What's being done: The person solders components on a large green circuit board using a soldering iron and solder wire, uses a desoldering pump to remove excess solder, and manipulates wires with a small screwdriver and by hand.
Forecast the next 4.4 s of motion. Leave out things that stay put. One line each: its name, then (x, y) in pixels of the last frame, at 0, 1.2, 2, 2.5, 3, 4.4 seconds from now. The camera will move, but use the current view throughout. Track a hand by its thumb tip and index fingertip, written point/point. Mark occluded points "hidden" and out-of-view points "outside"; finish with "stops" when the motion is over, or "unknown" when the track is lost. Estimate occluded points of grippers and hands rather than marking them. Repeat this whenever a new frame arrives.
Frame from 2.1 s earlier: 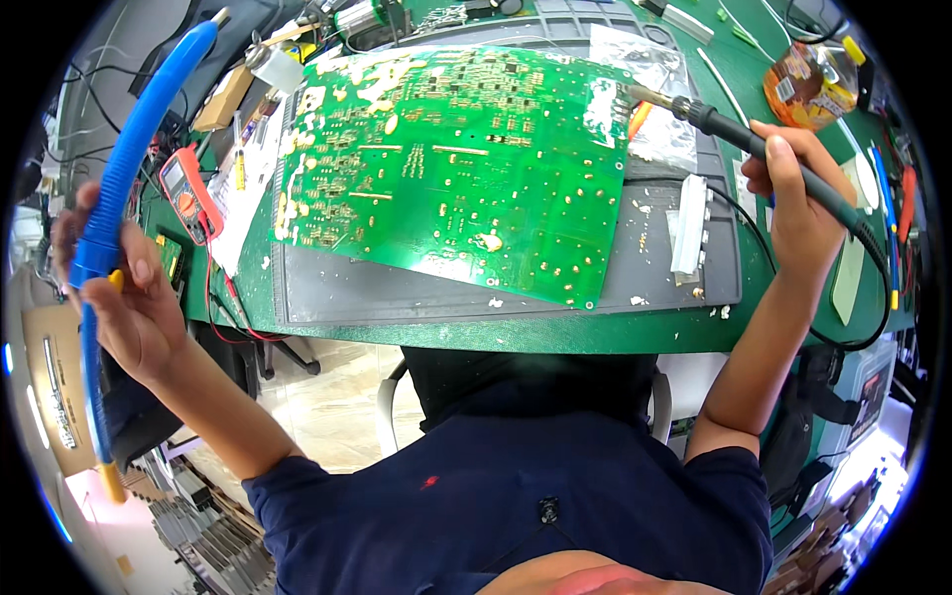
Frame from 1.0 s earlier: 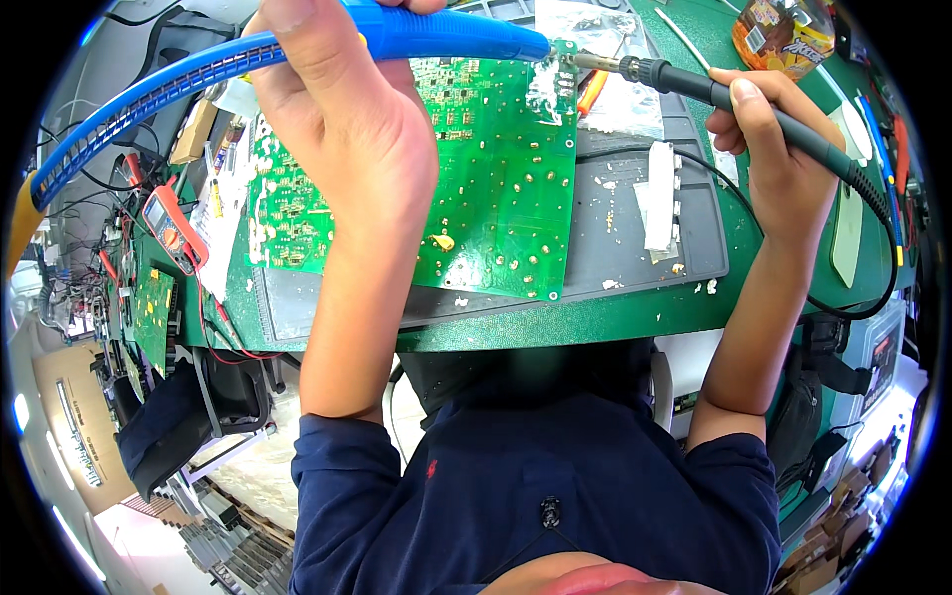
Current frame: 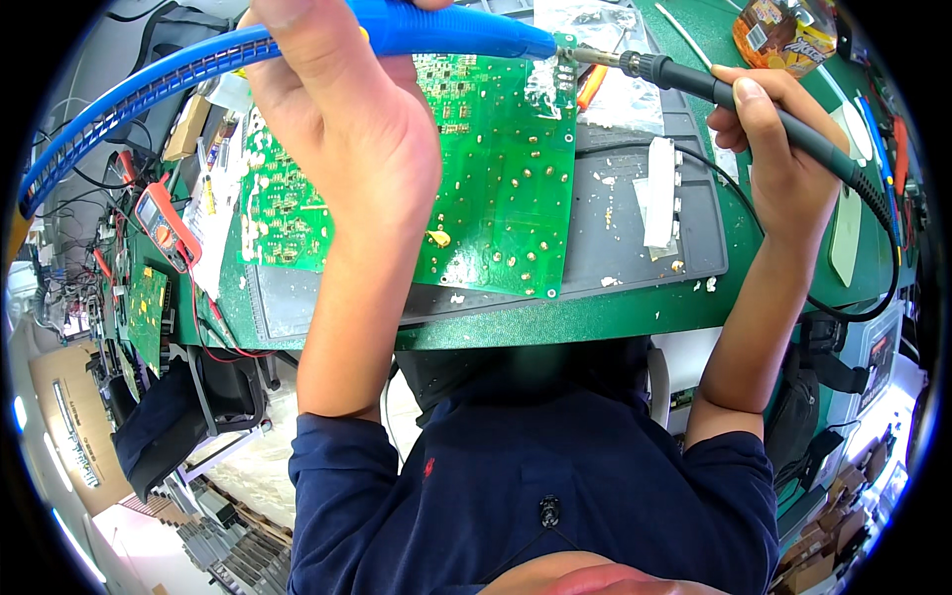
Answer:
blue desoldering pump: (387, 27) (463, 14) (420, 7) (194, 272) (255, 122) (280, 137)
black-handled soldering iron: (710, 89) (710, 87) (704, 94) (729, 78) (716, 97) (736, 117)
left hand: (160, 38)/outside outside outside (119, 337)/(124, 257) (195, 84)/(265, 49) (235, 110)/(293, 74)
right hand: (744, 83)/(714, 63) (739, 79)/(712, 70) (736, 81)/(711, 75) (778, 79)/(744, 57) (779, 98)/(747, 79) (823, 158)/(785, 119)

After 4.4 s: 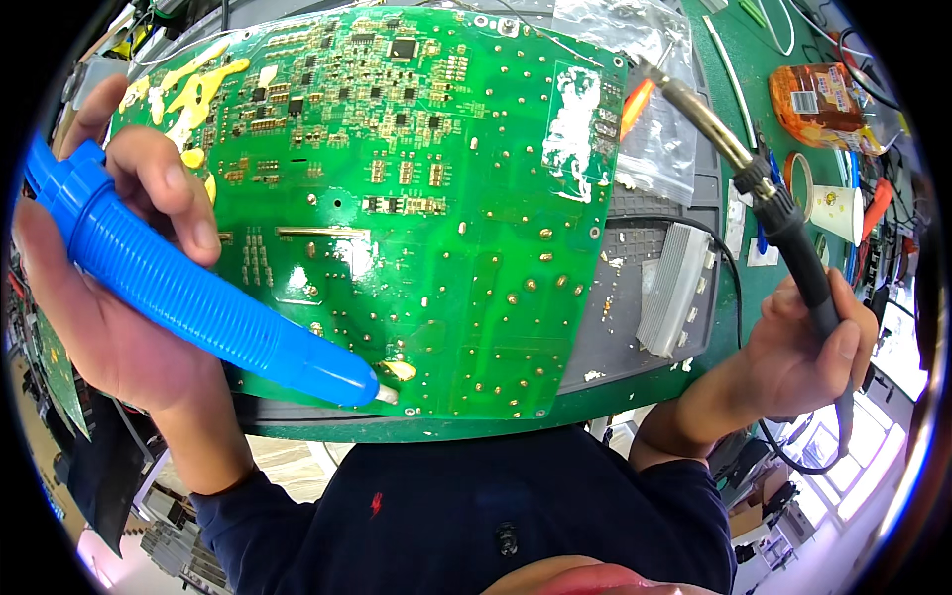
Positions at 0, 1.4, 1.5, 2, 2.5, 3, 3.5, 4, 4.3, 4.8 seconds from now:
blue desoldering pump: (119, 245) (390, 331) (393, 299) (341, 342) (87, 291) (100, 266) stops
black-handled soldering iron: (785, 231) (821, 443) (792, 452) (548, 508) (842, 175) (802, 159) (775, 187) (760, 219) (748, 239) (763, 226)
thin silver solder wire: (506, 18) (506, 18) (506, 18) (506, 18) (506, 18) (506, 18) (565, 31) (571, 53) (577, 61) (587, 63)
left hand: (46, 212)/(141, 80) (569, 423)/(562, 411) (548, 404)/(542, 392) (488, 430)/(492, 410) (109, 261)/(81, 238) (259, 152)/(248, 77) (531, 32)/(553, 24) (527, 38)/(543, 28) (534, 47)/(559, 38) (515, 52)/(562, 35)
right hand: (854, 341)/(834, 262) (776, 534)/(746, 480) (764, 535)/(714, 497) (666, 582)/(578, 502) (867, 305)/(859, 194) (883, 276)/(815, 140) (808, 217)/(791, 169) (812, 287)/(789, 208) (805, 308)/(783, 229) (838, 286)/(795, 211)

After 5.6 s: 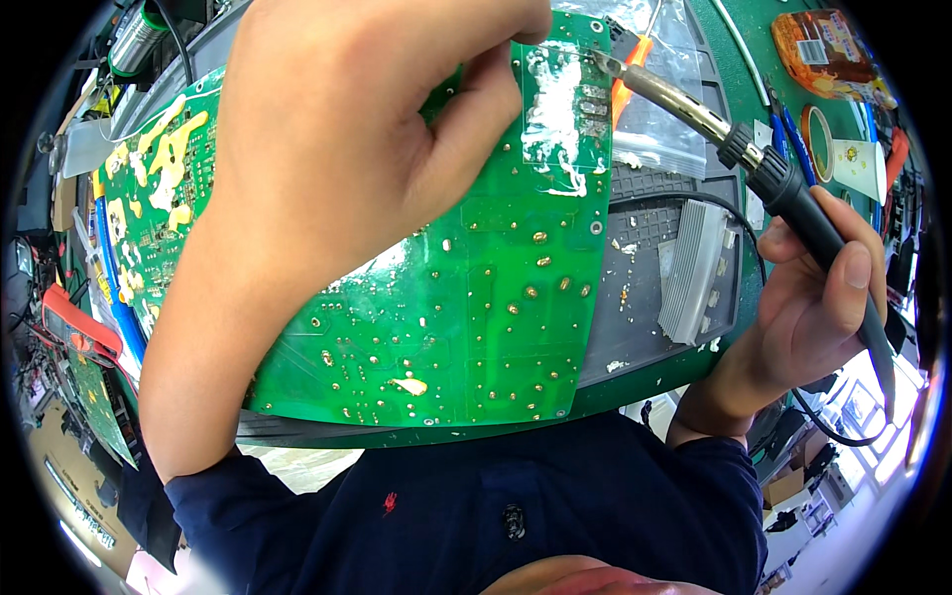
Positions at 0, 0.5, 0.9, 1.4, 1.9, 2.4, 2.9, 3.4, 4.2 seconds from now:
black-handled soldering iron: (784, 193) (781, 192) (784, 193) (783, 188) (785, 183) (786, 155) (788, 111) (786, 96) (779, 87)
thin silver solder wire: (553, 45) (555, 45) (557, 44) (559, 43) (559, 44) (561, 45) (564, 45) (562, 43) (538, 29)
left hand: (473, 50)/(516, 19) (470, 54)/(513, 24) (464, 46)/(505, 20) (472, 49)/(514, 22) (467, 49)/(522, 17) (475, 41)/(518, 16) (466, 45)/(508, 19) (460, 38)/(506, 17) (430, 28)/(468, 4)
right hand: (864, 257)/(818, 171) (862, 258)/(817, 168) (863, 263)/(816, 171) (864, 265)/(818, 172) (859, 243)/(816, 161) (854, 192)/(807, 132) (855, 139)/(805, 88) (849, 108)/(804, 73) (841, 97)/(801, 79)

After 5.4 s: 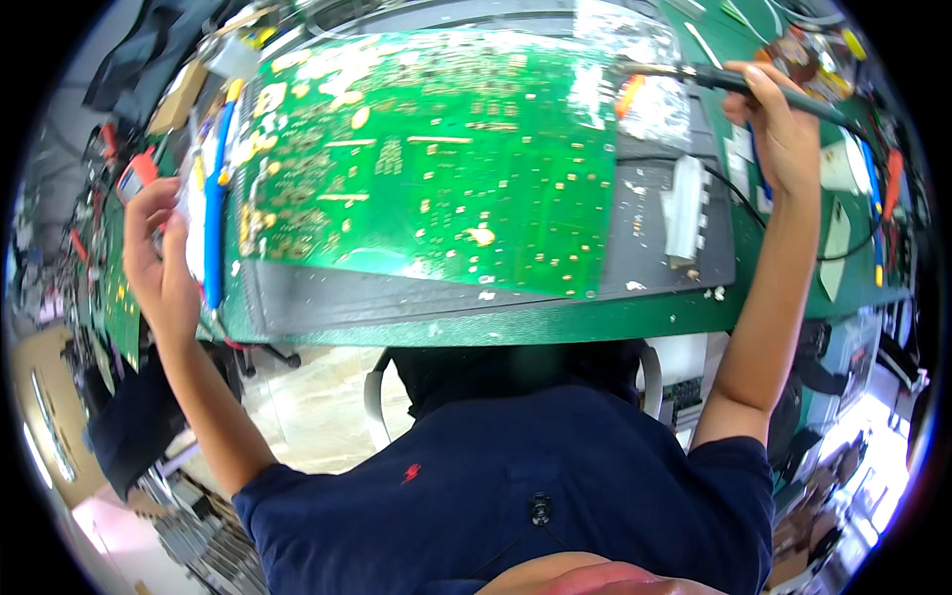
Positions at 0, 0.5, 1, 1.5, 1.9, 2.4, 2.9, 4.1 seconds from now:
blue desoldering pump: (214, 201) (216, 194) (130, 247) outside outside (505, 11) (485, 30) (482, 32)
black-handled soldering iron: (726, 79) (738, 79) (722, 76) (716, 72) (706, 71) (702, 72) (691, 70) (685, 74)
left hand: (175, 212)/(174, 184) (233, 174)/(212, 175) (134, 217)/(129, 206) unknown
right hand: (750, 70)/(725, 64) (757, 69)/(736, 64) (741, 67)/(718, 61) (738, 59)/(725, 75) (738, 59)/(722, 74) (735, 56)/(719, 71) stops

